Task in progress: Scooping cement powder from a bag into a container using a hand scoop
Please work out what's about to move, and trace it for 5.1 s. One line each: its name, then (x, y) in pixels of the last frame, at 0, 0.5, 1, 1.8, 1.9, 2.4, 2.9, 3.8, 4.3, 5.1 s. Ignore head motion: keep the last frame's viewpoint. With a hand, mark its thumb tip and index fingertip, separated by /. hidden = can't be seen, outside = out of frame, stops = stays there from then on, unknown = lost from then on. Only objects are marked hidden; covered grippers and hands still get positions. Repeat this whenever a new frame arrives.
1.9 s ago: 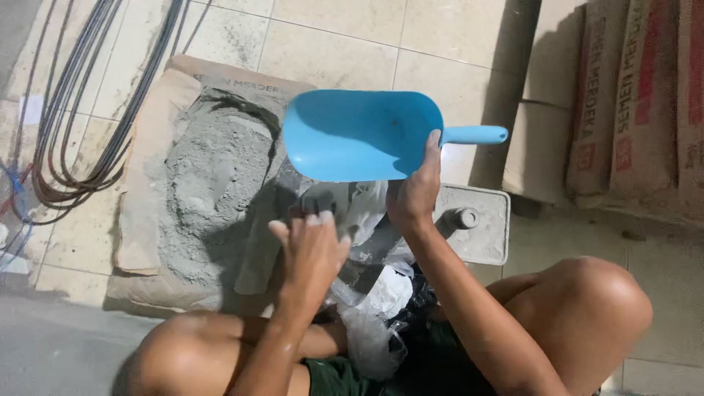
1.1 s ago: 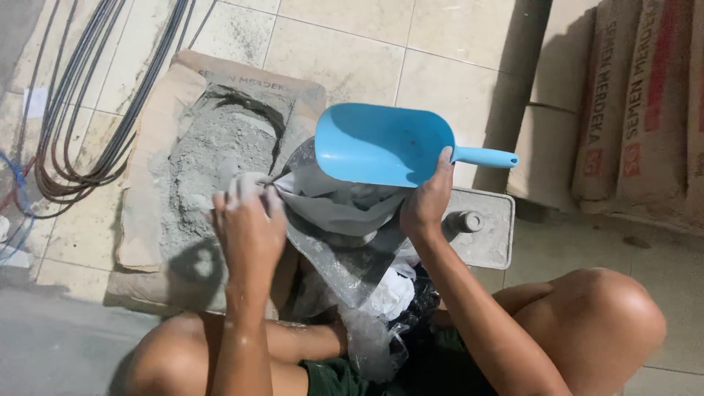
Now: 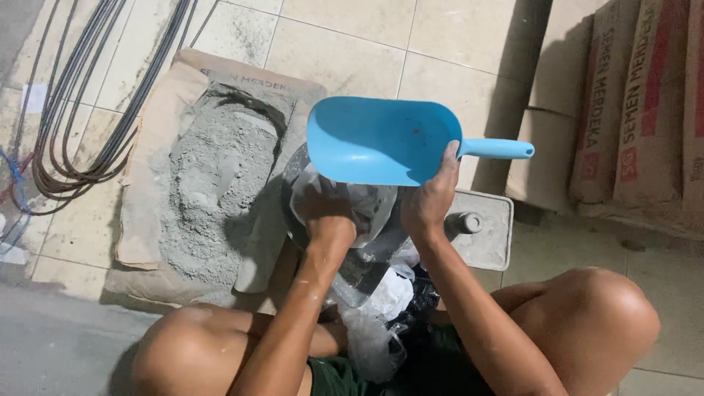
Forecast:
blue plastic hand scoop: (392, 142) (390, 141) (361, 149) (357, 157) (354, 160) (380, 163) (362, 119) (243, 155) (322, 92) (417, 123)
small white plastic bag: (352, 207) (342, 204) (342, 217) (350, 220) (350, 221) (348, 213) (362, 206) (358, 220) (354, 205) (356, 203)
left hand: (349, 201)/(340, 191) (373, 235)/(362, 230) (349, 264)/(343, 243) (339, 222)/(329, 211) (328, 216)/(321, 213) (296, 192)/(289, 190) (333, 203)/(328, 204) (333, 220)/(319, 187) (305, 208)/(286, 185) (338, 202)/(318, 200)
right hand: (419, 159)/(451, 137) (452, 139)/(431, 124) (417, 136)/(398, 140) (418, 140)/(395, 133) (407, 147)/(389, 143) (435, 156)/(416, 155) (413, 102)/(414, 100) (267, 142)/(264, 125) (349, 110)/(353, 111) (430, 160)/(435, 151)

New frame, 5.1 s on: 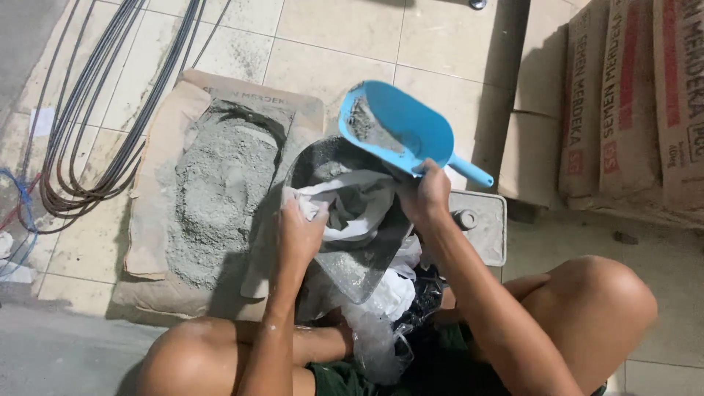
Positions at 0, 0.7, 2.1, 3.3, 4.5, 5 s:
blue plastic hand scoop: (401, 130) (387, 177) (389, 177) (422, 116) (391, 142) (390, 141)
small white plastic bag: (348, 207) (327, 221) (340, 216) (347, 211) (350, 201) (355, 208)
left hand: (331, 206)/(312, 205) (304, 219)/(286, 195) (307, 219)/(317, 213) (396, 205)/(400, 208) (313, 201)/(304, 199) (325, 207)/(312, 219)
right hand: (415, 162)/(420, 156) (425, 182)/(423, 169) (410, 186)/(406, 146) (442, 159)/(447, 147) (410, 180)/(420, 170) (407, 169)/(415, 158)

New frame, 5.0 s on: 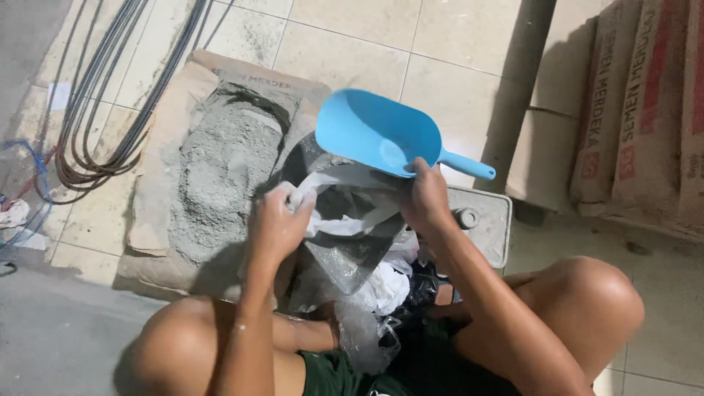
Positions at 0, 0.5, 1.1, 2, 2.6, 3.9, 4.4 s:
blue plastic hand scoop: (385, 134) (313, 93) (222, 187) (336, 89) (400, 153) (403, 180) (405, 177)
small white plastic bag: (348, 201) (361, 210) (365, 211) (354, 208) (350, 216) (338, 214) (338, 212)
left hand: (317, 200)/(305, 211) (328, 199)/(316, 203) (330, 211)/(344, 201) (317, 187)/(308, 190) (321, 197)/(324, 191) (322, 195)/(321, 175) (322, 196)/(324, 175)
right hand: (400, 163)/(411, 152) (350, 92)/(368, 77) (237, 176)/(231, 164) (370, 112)/(367, 113) (416, 190)/(412, 184) (432, 185)/(428, 177) (434, 190)/(420, 171)

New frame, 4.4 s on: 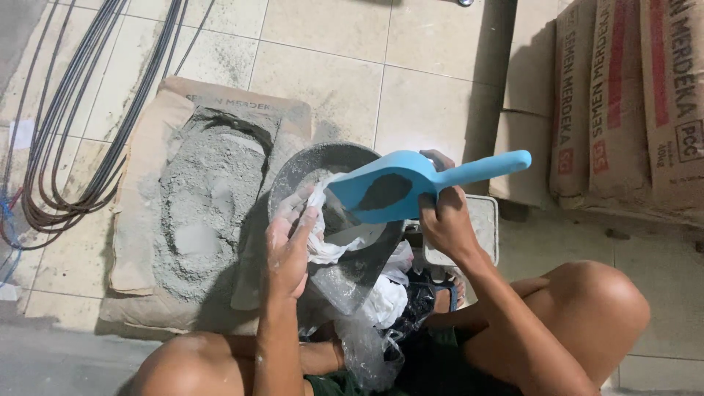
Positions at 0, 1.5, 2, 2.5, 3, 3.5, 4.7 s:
blue plastic hand scoop: (396, 185) (238, 143) (243, 139) (271, 108) (316, 114) (365, 158) (382, 141)
small white plastic bag: (330, 223) (331, 225) (327, 222) (335, 220) (338, 223) (339, 222) (339, 211)
left hand: (314, 208)/(313, 187) (314, 249)/(313, 240) (310, 239)/(308, 233) (313, 240)/(308, 247) (311, 221)/(310, 229) (302, 212)/(302, 227) (302, 191)/(303, 197)
right hand: (425, 196)/(410, 179) (249, 130)/(245, 120) (259, 128)/(259, 121) (303, 118)/(307, 117) (353, 141)/(354, 138) (392, 190)/(391, 185) (405, 176)/(400, 166)

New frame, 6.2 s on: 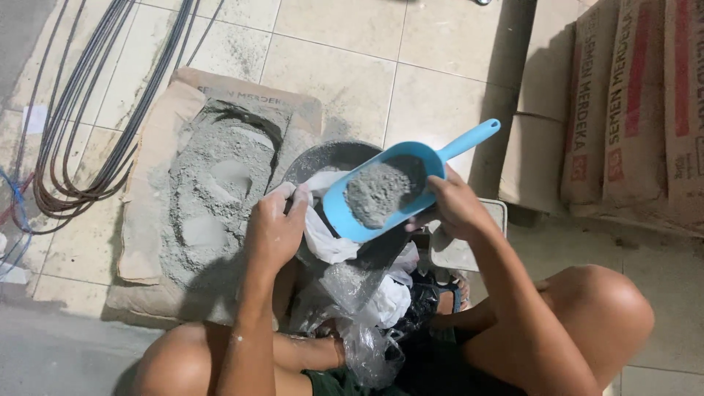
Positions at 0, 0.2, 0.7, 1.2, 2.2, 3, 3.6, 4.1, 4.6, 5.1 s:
blue plastic hand scoop: (389, 188) (376, 188) (362, 201) (392, 169) (398, 130) (439, 95) (392, 132) (384, 166) (389, 141) (388, 142)
small white plastic bag: (328, 225) (336, 224) (340, 223) (327, 223) (347, 217) (364, 224) (352, 229) (339, 217) (349, 207) (347, 207)
left hand: (302, 192)/(304, 212) (314, 188)/(311, 218) (319, 184)/(319, 213) (283, 189)/(288, 211) (347, 285)/(347, 266) (349, 264)/(341, 265) (336, 233)/(311, 229) (294, 197)/(292, 185) (360, 253)/(366, 222) (361, 240)/(349, 231)
right hand: (425, 183)/(420, 161) (393, 185)/(393, 161) (380, 214)/(366, 167) (432, 173)/(426, 176) (422, 156)/(416, 145) (455, 139)/(449, 134) (416, 155)/(414, 155) (409, 189)/(406, 193) (410, 174)/(405, 171) (408, 174)/(402, 169)

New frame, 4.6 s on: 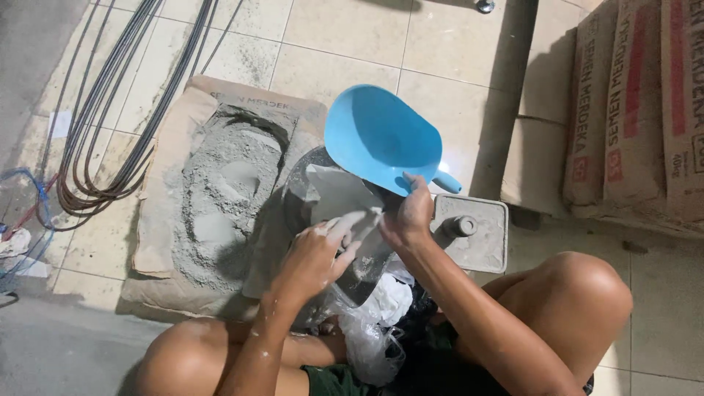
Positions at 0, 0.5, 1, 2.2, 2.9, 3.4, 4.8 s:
blue plastic hand scoop: (385, 141) (383, 141) (414, 116) (366, 153) (392, 141) (251, 123) (352, 148)
small white plastic bag: (345, 205) (343, 204) (341, 223) (340, 227) (355, 229) (350, 233) (350, 236)
left hand: (355, 248)/(361, 218) (357, 236)/(346, 227) (317, 237)/(314, 244) (317, 254)/(314, 252) (325, 248)/(318, 251) (328, 225)/(321, 237) (321, 215)/(317, 224)
right hand: (405, 172)/(401, 170) (403, 172)/(398, 167) (433, 146)/(431, 151) (396, 162)/(389, 171) (426, 135)/(426, 145) (268, 95)/(285, 70) (371, 153)/(388, 159)

